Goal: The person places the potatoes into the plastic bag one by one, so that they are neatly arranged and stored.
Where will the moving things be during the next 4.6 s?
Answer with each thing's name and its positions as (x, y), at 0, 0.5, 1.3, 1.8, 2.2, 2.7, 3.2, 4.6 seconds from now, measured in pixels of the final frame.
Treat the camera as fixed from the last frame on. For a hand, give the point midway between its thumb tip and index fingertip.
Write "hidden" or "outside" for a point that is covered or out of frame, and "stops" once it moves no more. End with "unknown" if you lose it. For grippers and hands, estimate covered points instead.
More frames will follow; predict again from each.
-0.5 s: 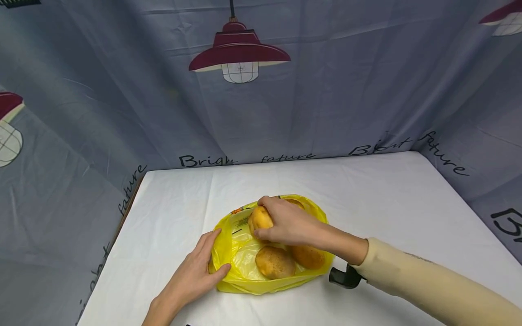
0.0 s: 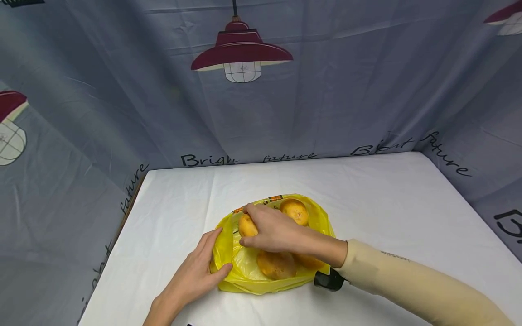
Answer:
oval yellow potato: (250, 226) (239, 241) (233, 253) (233, 255) (234, 256) (234, 257) (240, 260) (240, 260)
left hand: (234, 246) (235, 247) (236, 250) (237, 253) (236, 252) (236, 251) (236, 250) (219, 227)
right hand: (248, 226) (239, 242) (234, 253) (232, 254) (231, 257) (232, 254) (236, 238) (269, 185)

